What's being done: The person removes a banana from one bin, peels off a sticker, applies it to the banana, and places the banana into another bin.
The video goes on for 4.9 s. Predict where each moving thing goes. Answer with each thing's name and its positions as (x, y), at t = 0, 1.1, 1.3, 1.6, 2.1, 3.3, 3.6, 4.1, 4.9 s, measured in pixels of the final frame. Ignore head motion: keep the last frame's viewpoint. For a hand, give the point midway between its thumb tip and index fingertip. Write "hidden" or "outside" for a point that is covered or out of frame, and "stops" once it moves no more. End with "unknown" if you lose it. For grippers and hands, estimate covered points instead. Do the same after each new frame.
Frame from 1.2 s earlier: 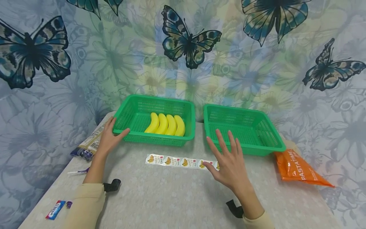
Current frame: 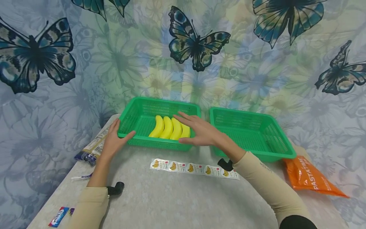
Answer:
yellow banana: (159, 127) (159, 127) (159, 127) (159, 127) (159, 127) (155, 128) (157, 126) (161, 121) (179, 122)
right hand: (171, 128) (155, 113) (156, 113) (154, 117) (153, 123) (152, 124) (153, 122) (158, 117) (177, 116)

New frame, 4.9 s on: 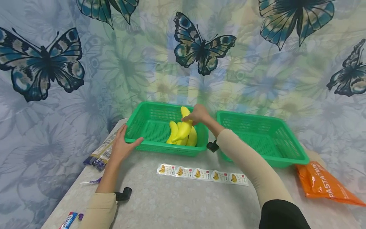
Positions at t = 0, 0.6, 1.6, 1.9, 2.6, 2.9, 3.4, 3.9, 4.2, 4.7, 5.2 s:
yellow banana: (185, 126) (205, 135) (222, 180) (223, 197) (227, 213) (229, 215) (229, 216) (230, 218) stops
right hand: (183, 120) (201, 131) (212, 170) (214, 184) (216, 201) (218, 199) (216, 197) stops

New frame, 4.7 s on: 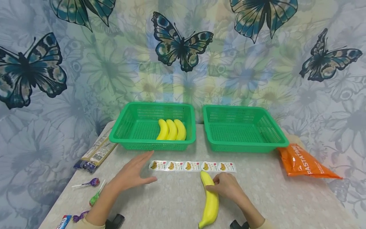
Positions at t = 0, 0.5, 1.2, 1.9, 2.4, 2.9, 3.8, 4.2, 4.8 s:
left hand: (150, 163) (149, 167) (148, 169) stops
right hand: (205, 186) (204, 186) (204, 185) (204, 181) (173, 171) (152, 166) stops

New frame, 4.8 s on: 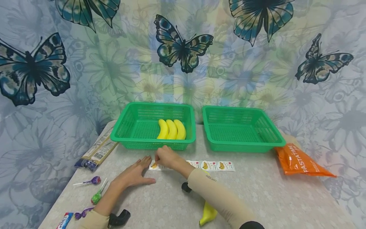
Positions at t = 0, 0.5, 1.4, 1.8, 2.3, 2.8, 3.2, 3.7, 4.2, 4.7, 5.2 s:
white sticker with banana picture: (157, 165) (159, 165) (180, 162) (188, 158) (192, 159) (195, 163) (198, 167) (206, 177) (211, 187) (212, 190) (213, 190)
left hand: (149, 169) (149, 168) (149, 166) (169, 168) (195, 185) (200, 187) stops
right hand: (152, 163) (153, 163) (174, 158) (184, 153) (186, 152) (191, 156) (195, 160) (203, 171) (209, 182) (210, 184) (211, 185)

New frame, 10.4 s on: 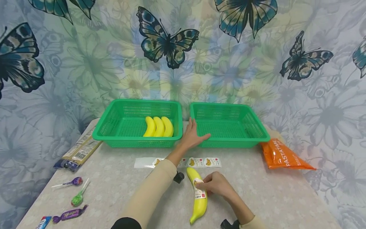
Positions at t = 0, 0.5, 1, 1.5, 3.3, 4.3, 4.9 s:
yellow banana: (201, 195) (200, 195) (201, 191) (213, 176) (240, 121) (241, 131) (243, 131)
white sticker with banana picture: (200, 190) (198, 190) (200, 187) (212, 170) (239, 117) (239, 128) (242, 129)
right hand: (194, 187) (192, 186) (194, 182) (206, 165) (234, 116) (234, 127) (238, 126)

